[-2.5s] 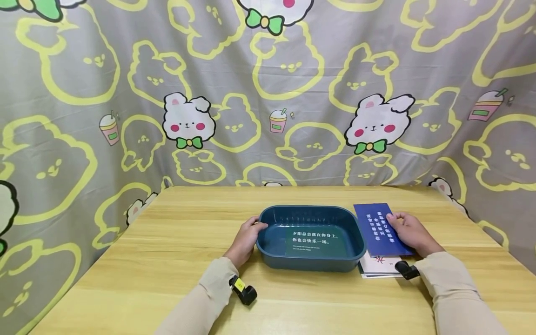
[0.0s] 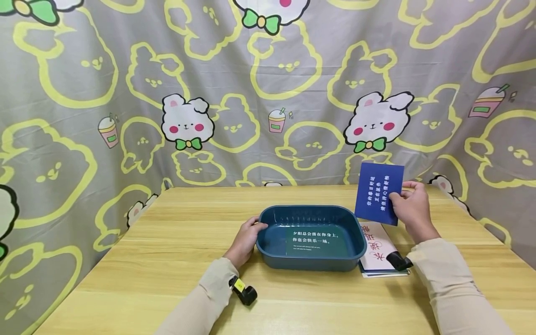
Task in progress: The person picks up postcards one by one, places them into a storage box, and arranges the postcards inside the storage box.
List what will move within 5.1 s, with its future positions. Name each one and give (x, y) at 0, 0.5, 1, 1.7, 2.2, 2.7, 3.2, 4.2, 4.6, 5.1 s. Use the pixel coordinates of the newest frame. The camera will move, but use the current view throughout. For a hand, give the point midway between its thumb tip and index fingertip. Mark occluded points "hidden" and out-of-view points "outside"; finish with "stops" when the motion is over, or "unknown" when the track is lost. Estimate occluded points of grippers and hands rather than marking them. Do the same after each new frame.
blue postcard with three lines of white text: (379, 194) (383, 189) (376, 186) (359, 190) (349, 197) (344, 200) (337, 200) (322, 213) (317, 217) (318, 219)
right hand: (401, 190) (406, 187) (399, 183) (380, 184) (369, 187) (364, 189) (356, 190) (335, 202) (329, 206) (328, 207)

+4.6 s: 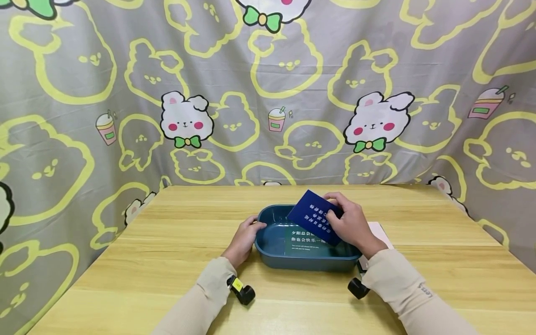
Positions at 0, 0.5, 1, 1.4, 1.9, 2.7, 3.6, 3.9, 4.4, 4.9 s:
blue postcard with three lines of white text: (317, 217) (317, 218) (319, 230) (320, 231) (320, 232) (317, 233) (317, 238) (317, 242) stops
right hand: (329, 205) (328, 206) (321, 216) (319, 222) (318, 227) (316, 227) (318, 235) (317, 231) (329, 207) (374, 225)

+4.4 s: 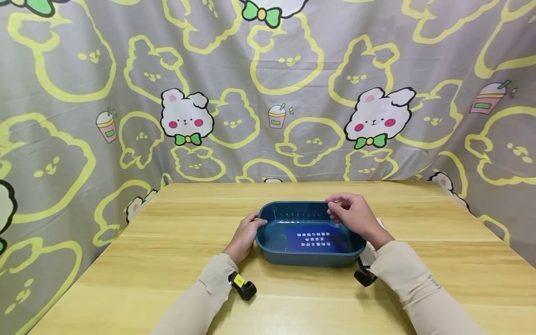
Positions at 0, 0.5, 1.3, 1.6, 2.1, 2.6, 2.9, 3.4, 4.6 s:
pink postcard with red characters: (369, 251) (369, 251) (378, 227) (374, 214) (383, 201) (381, 192) (385, 185) (376, 178) (361, 179)
right hand: (330, 204) (374, 221) (379, 224) (386, 208) (406, 197) (401, 190) (406, 188) (399, 176) (380, 176)

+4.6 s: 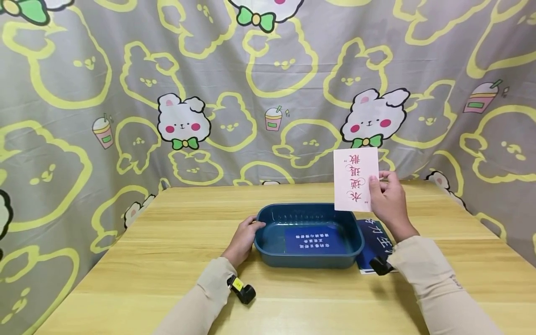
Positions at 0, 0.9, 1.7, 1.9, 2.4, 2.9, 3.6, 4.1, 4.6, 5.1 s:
pink postcard with red characters: (357, 180) (347, 185) (336, 192) (333, 194) (327, 201) (322, 208) (318, 217) (319, 217) (317, 220) (318, 224)
right hand: (377, 176) (366, 180) (353, 184) (350, 187) (342, 193) (337, 198) (329, 205) (330, 205) (328, 207) (327, 211)

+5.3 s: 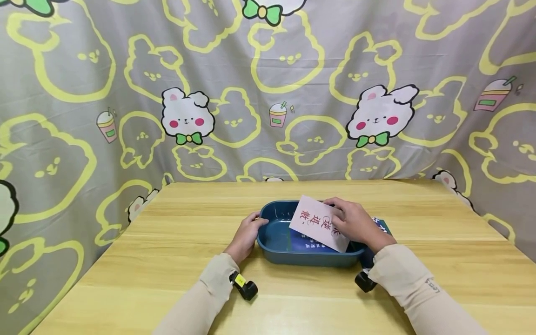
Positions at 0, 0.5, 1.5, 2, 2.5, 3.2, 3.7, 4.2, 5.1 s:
pink postcard with red characters: (322, 223) (322, 227) (322, 232) (320, 237) stops
blue postcard with large white calligraphy: (382, 227) (382, 227) (382, 227) (382, 227) (382, 227) (383, 237) (385, 227) (384, 219) (381, 204)
right hand: (330, 210) (328, 217) (327, 227) (328, 229) (348, 200) (387, 226) (392, 215) unknown

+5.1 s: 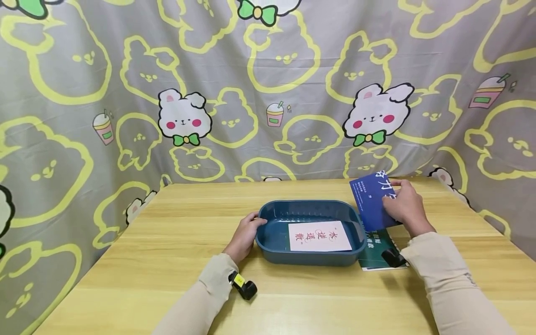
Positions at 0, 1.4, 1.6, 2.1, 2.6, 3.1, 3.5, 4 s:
blue postcard with large white calligraphy: (377, 201) (377, 189) (376, 189) (376, 186) (374, 182) (369, 183) (362, 185) (355, 191)
right hand: (393, 191) (394, 180) (394, 180) (395, 177) (395, 174) (388, 175) (380, 178) (370, 182)

